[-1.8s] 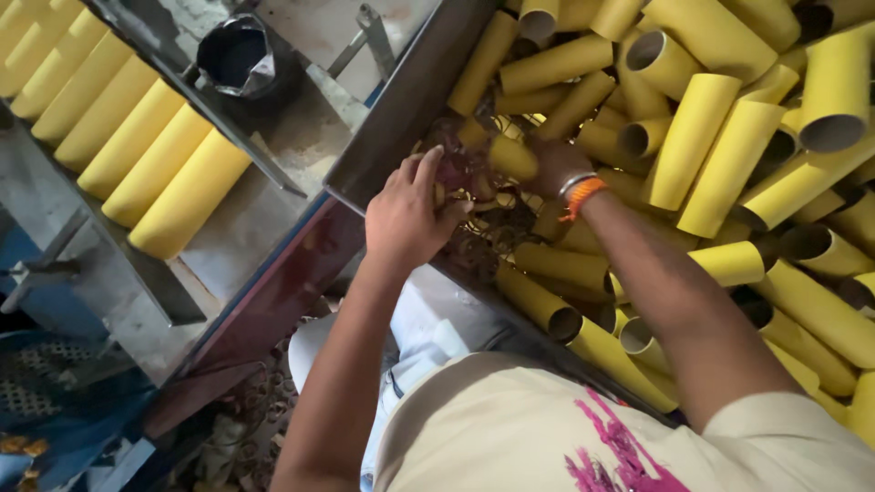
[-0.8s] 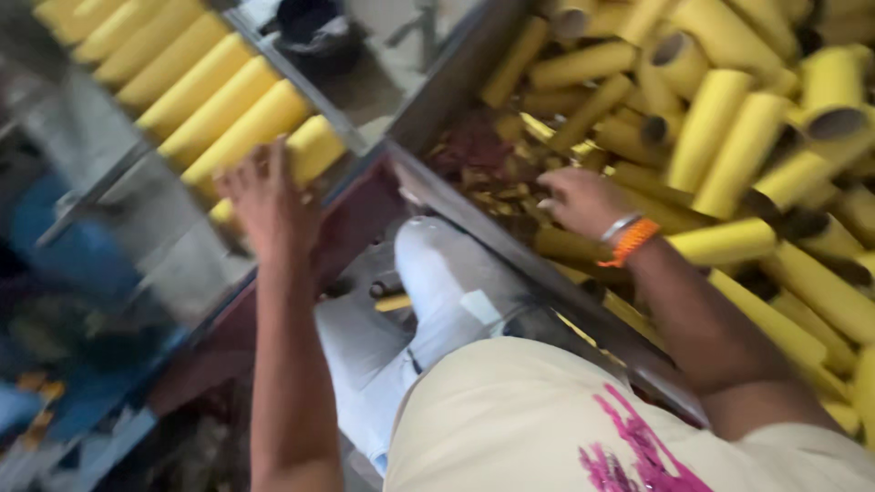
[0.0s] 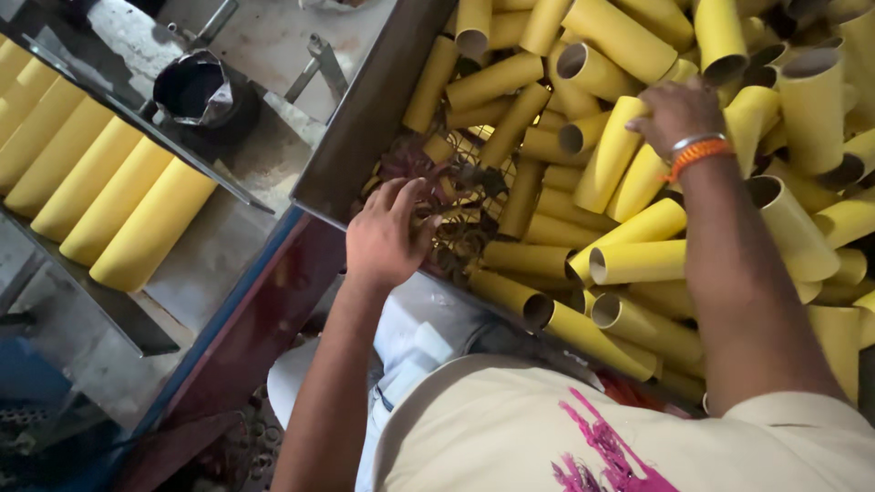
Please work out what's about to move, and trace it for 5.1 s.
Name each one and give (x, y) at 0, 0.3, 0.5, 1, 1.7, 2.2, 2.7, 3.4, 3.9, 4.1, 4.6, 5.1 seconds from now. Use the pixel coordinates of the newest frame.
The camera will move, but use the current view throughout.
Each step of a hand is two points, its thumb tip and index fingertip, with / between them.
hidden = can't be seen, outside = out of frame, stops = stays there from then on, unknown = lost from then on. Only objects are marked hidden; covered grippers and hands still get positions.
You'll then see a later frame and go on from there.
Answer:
pair of yellow cardboard tubes: (629, 164) (615, 170) (541, 157) (167, 199) (160, 239) (114, 214) stops
pair of yellow cardboard tubes: hidden hidden hidden hidden hidden hidden hidden (514, 122) (278, 144) (170, 215) (176, 258) (90, 212)
left hand: (434, 221)/(420, 182) (434, 225)/(419, 186) (424, 239)/(401, 192) (251, 238)/(100, 186) (263, 231)/(172, 182) (435, 215)/(418, 176) (429, 205)/(418, 180) (422, 203)/(416, 188) (278, 256)/(117, 212) (249, 249)/(74, 192) (258, 242)/(155, 198) (400, 198)/(371, 155)
right hand: (628, 127)/(645, 101) (612, 146)/(625, 123) (581, 117)/(594, 105) (199, 124)/(174, 99) (503, 148)/(506, 135) (525, 152)/(519, 141) (500, 173)/(494, 171) (520, 137)/(512, 135) (377, 51)/(368, 19) (207, 155)/(178, 129) (419, 132)/(419, 120) (466, 238)/(462, 232)

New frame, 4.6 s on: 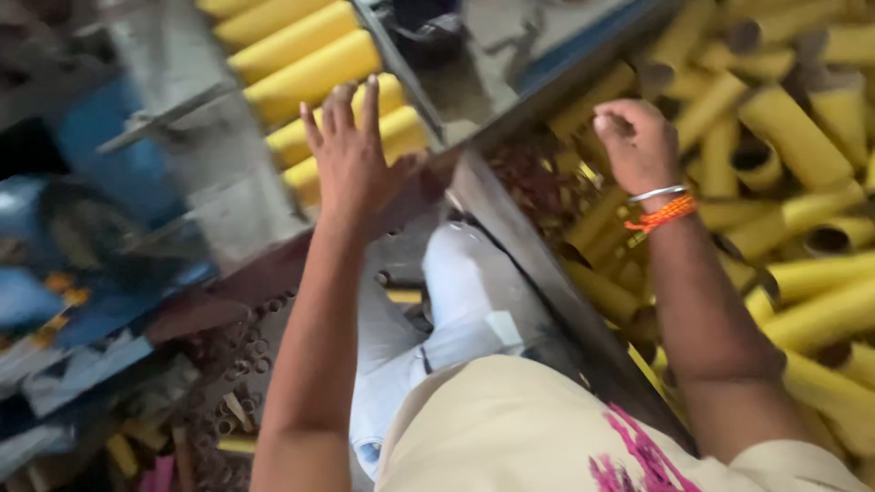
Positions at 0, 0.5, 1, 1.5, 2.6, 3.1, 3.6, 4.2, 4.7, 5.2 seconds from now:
pair of yellow cardboard tubes: (346, 138) (306, 64) (306, 64) (306, 64) (306, 64) (306, 64) (306, 64) (306, 64) hidden hidden
pair of yellow cardboard tubes: hidden (648, 187) (648, 187) (599, 187) (330, 123) (311, 58) stops
pair of yellow cardboard tubes: hidden hidden hidden hidden hidden hidden hidden (622, 281) (642, 89) (361, 92)
left hand: (418, 156)/(370, 76) (568, 172)/(564, 122) (569, 164)/(559, 138) (560, 168)/(549, 141) (387, 175)/(320, 80) (581, 181)/(577, 105) (588, 175)/(575, 136) (582, 174)/(563, 149) (485, 150)/(462, 102) (383, 148)/(301, 55)
right hand: (601, 124)/(603, 113) (549, 245)/(546, 238) (568, 241)/(553, 232) (572, 218)/(567, 211) (516, 76)/(501, 62) (580, 247)/(578, 232) (568, 267)/(559, 253) (586, 286)/(594, 292) (717, 93)/(700, 73) (417, 53)/(393, 36)

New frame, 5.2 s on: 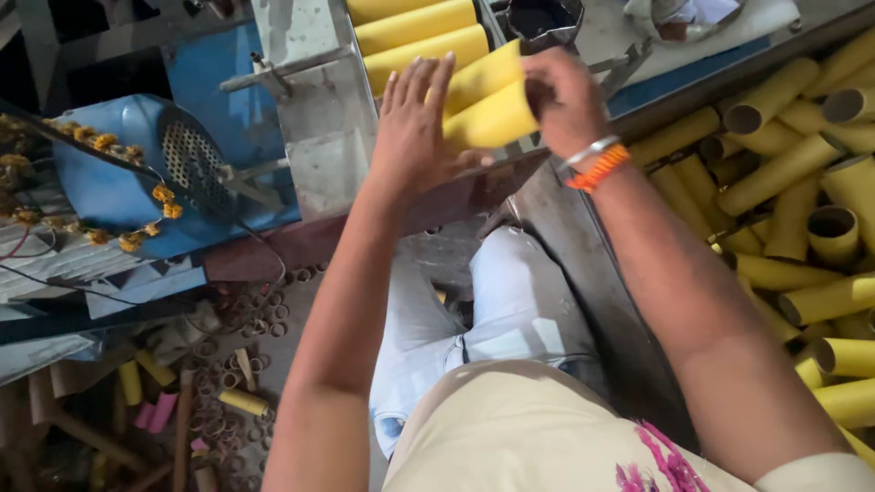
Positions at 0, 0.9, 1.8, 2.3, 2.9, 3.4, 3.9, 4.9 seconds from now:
pair of yellow cardboard tubes: (479, 102) (446, 72) stops
pair of yellow cardboard tubes: hidden (706, 290) (685, 267) (627, 131) (476, 116) (427, 119) (415, 58) (415, 58)
left hand: (482, 157)/(440, 58) (676, 275)/(691, 215) (685, 246)/(686, 179) (568, 183)/(545, 129) (518, 162)/(496, 57) (520, 161)/(503, 81) (655, 236)/(661, 196) (641, 232)/(642, 202)
right hand: (537, 80)/(522, 60) (687, 289)/(677, 272) (704, 239)/(695, 223) (713, 98)/(736, 71) (541, 85)/(539, 62) (692, 219)/(695, 209) (629, 309)/(634, 278) (593, 303)/(601, 285)

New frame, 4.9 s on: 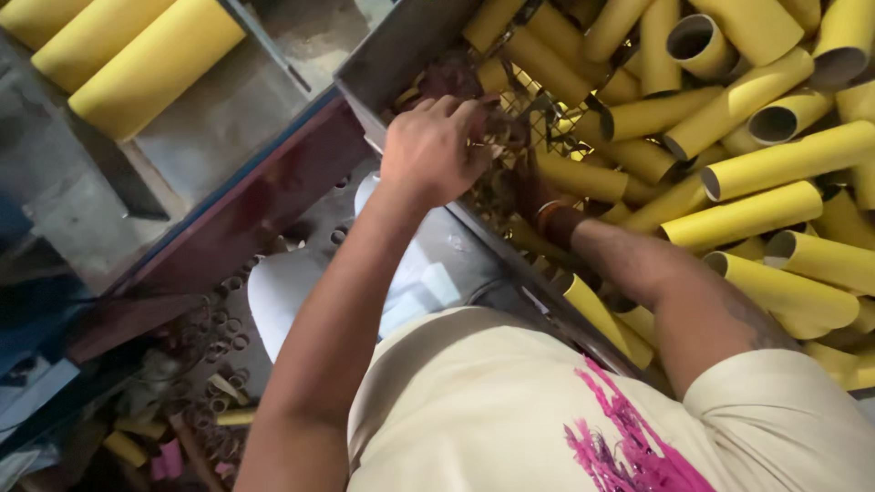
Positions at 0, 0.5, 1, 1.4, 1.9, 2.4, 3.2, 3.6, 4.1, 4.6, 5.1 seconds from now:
pair of yellow cardboard tubes: (571, 191) (531, 94) (256, 84) (224, 122) (174, 49) stops
pair of yellow cardboard tubes: hidden hidden hidden hidden hidden hidden (517, 21) (265, 90) (223, 98) (248, 104) (197, 75)
left hand: (487, 152)/(475, 119) (469, 145)/(439, 81) (301, 134)/(162, 20) (307, 130)/(200, 47) (500, 147)/(478, 73) (507, 135)/(478, 116) (486, 148)/(406, 24) (337, 146)/(213, 33) (247, 147)/(180, 94) (275, 167)/(212, 104) (518, 142)/(509, 96)
right hand: (518, 215)/(521, 193) (602, 69)/(592, 67) (267, 43)/(241, 19) (489, 87)/(483, 63) (586, 104)/(608, 63) (530, 74)/(527, 58) outside (311, 23)/outside (307, 44)/(307, 32) (619, 125)/(628, 113) (559, 75)/(564, 73)

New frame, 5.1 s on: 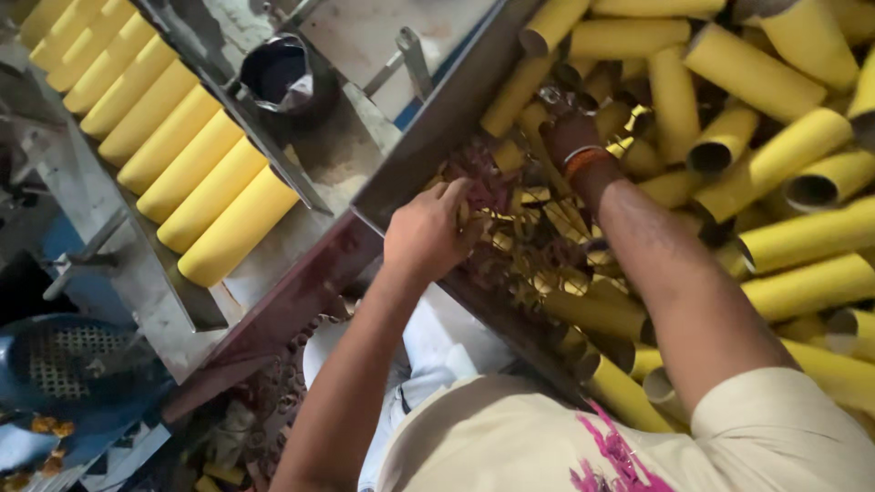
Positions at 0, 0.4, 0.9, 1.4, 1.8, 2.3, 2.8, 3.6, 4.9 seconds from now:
pair of yellow cardboard tubes: hidden (554, 184) (506, 207) (211, 301) (188, 250) (163, 251) stops
pair of yellow cardboard tubes: hidden hidden hidden hidden hidden hidden hidden (695, 154) (226, 253)
left hand: (483, 224)/(471, 182) (481, 217)/(468, 198) (464, 210)/(438, 164) (275, 344)/(199, 306) outside (434, 470)/(434, 375) (444, 442)/(463, 352) (487, 259)/(483, 237) (292, 273)/(213, 225)
right hand: (544, 124)/(551, 120) (536, 143)/(536, 134) (599, 132)/(569, 125) (352, 149)/(330, 144) (265, 150)/(230, 145) (500, 204)/(487, 188) (620, 144)/(607, 108) (622, 168)/(625, 164) (362, 198)/(346, 192)

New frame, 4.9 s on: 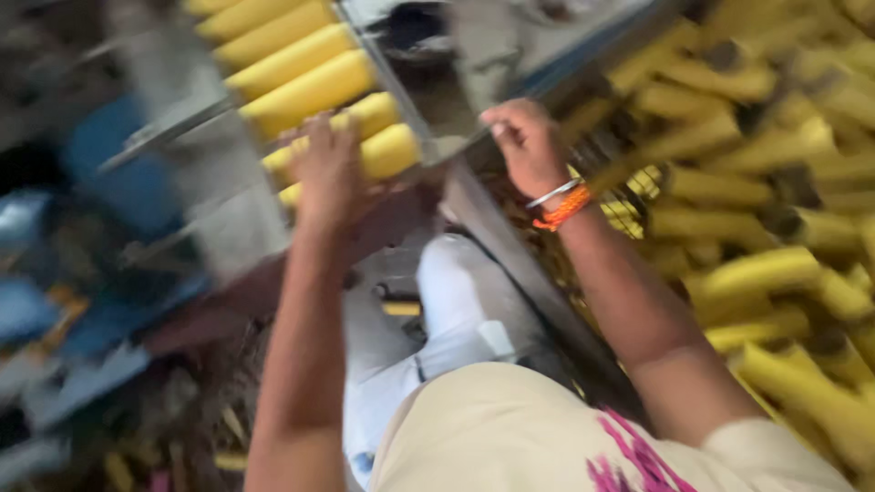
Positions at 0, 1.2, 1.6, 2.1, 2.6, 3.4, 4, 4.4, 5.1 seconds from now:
pair of yellow cardboard tubes: (342, 150) (315, 68) stops
pair of yellow cardboard tubes: hidden (666, 184) (558, 102) (469, 99) (379, 127) (328, 112) stops
pair of yellow cardboard tubes: hidden hidden hidden hidden hidden hidden hidden (705, 133) (509, 95)
left hand: (399, 187)/(351, 114) (588, 208)/(590, 172) (492, 183)/(445, 120) (331, 158)/(279, 128) (408, 182)/(343, 96) (568, 198)/(566, 155) (573, 189)/(560, 165) (568, 189)/(552, 167) (352, 179)/(354, 172)
right hand: (495, 132)/(486, 121) (673, 173)/(667, 171) (636, 84)/(637, 72) (528, 85)/(525, 56) (442, 96)/(424, 83) (599, 168)/(615, 134) (653, 115)/(708, 92) (692, 147)/(702, 144) (576, 70)/(591, 38)

